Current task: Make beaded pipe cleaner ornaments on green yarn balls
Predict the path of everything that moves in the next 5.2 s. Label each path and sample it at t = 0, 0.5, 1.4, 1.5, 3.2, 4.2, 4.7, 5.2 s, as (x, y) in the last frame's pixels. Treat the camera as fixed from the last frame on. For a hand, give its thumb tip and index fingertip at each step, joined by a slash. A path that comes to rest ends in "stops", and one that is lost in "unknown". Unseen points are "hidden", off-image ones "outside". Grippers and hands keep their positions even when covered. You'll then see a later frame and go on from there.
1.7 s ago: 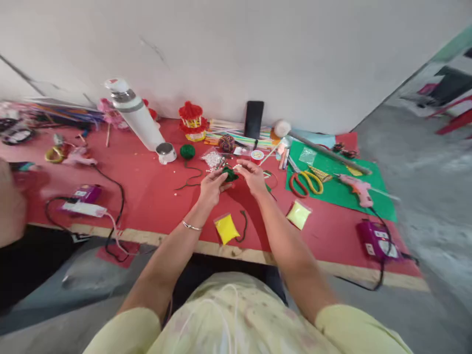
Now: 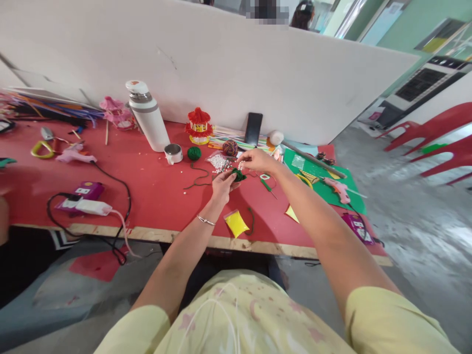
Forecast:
green yarn ball with white bead loop: (238, 174) (236, 172) (234, 172) (234, 172) (230, 183) (230, 186) (237, 185) (239, 184)
scissors with red and yellow handles: (304, 178) (304, 178) (304, 178) (304, 178) hidden (261, 208) (261, 206) (260, 204)
left hand: (237, 173)/(234, 171) (235, 171)/(231, 168) (235, 171)/(232, 167) (234, 171)/(232, 166) (240, 185)/(234, 185) (234, 178)/(234, 180) stops
right hand: (243, 165)/(237, 163) (240, 165)/(236, 159) (240, 177)/(231, 173) (238, 180)/(230, 176) unknown

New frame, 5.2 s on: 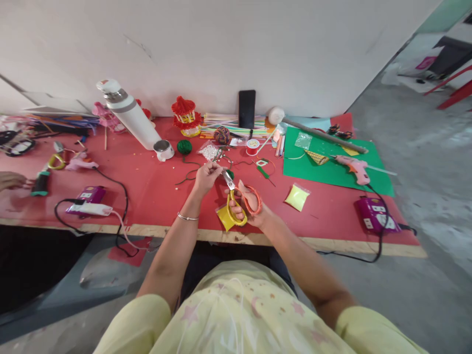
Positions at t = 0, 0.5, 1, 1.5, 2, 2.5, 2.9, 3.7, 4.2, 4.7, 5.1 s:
scissors with red and yellow handles: (237, 197) (236, 196) (236, 195) (292, 165) (292, 163) (310, 167) (259, 196) (253, 198) (238, 192) stops
left hand: (224, 168)/(222, 171) (224, 168)/(222, 171) (223, 168)/(221, 171) (214, 169)/(217, 163) (230, 176)/(231, 174) (226, 174)/(226, 174) (226, 171)/(226, 175) (227, 175)/(225, 173) stops
right hand: (238, 179)/(228, 193) (236, 179)/(225, 191) (233, 179)/(226, 192) (288, 168)/(296, 160) (289, 169)/(296, 162) (297, 164)/(306, 159) (257, 190)/(247, 186) (246, 199)/(243, 189) (237, 198)/(244, 183) stops

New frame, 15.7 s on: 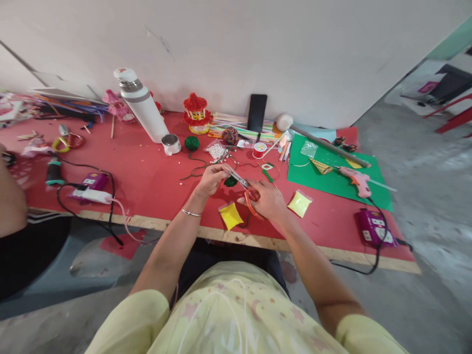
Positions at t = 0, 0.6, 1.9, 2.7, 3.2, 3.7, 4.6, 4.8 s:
green yarn ball with white bead loop: (230, 181) (230, 181) (238, 173) (233, 178) stops
scissors with red and yellow handles: (249, 190) (248, 190) (300, 171) stops
left hand: (230, 174)/(229, 173) (230, 173)/(228, 173) (231, 166)/(230, 163) (228, 166)/(229, 160) (229, 167)/(231, 161) stops
right hand: (241, 197)/(246, 181) (240, 197)/(245, 180) (234, 179)/(236, 168) (231, 184)/(231, 174) (230, 186)/(231, 177) stops

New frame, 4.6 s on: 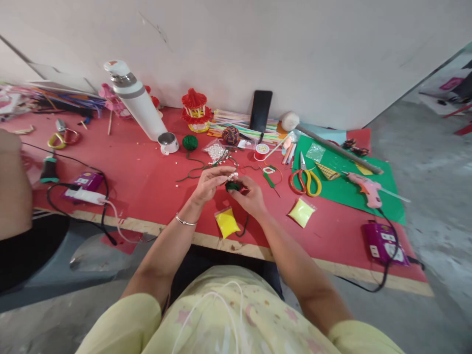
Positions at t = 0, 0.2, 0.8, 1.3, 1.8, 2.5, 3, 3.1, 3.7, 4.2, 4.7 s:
small green pipe cleaner piece: hidden hidden hidden (212, 171) (212, 171) (212, 171) (212, 178) (213, 178) (221, 175) hidden hidden
left hand: (227, 178)/(233, 170) (224, 173)/(230, 168) (228, 175)/(234, 169) (237, 178)/(238, 175) (235, 175)/(236, 179) (212, 169)/(215, 167) (217, 172)/(216, 172) (216, 173)/(217, 173) (229, 180)/(231, 179) (228, 170)/(224, 175) (230, 174)/(225, 181)
right hand: (231, 190)/(231, 181) (229, 192)/(230, 184) (231, 190)/(232, 183) (240, 181)/(239, 176) (240, 180)/(240, 174) (252, 174)/(250, 173) (247, 177)/(245, 174) (246, 177)/(244, 175) (235, 181)/(233, 178) (228, 187)/(237, 173) (234, 182)/(238, 177)

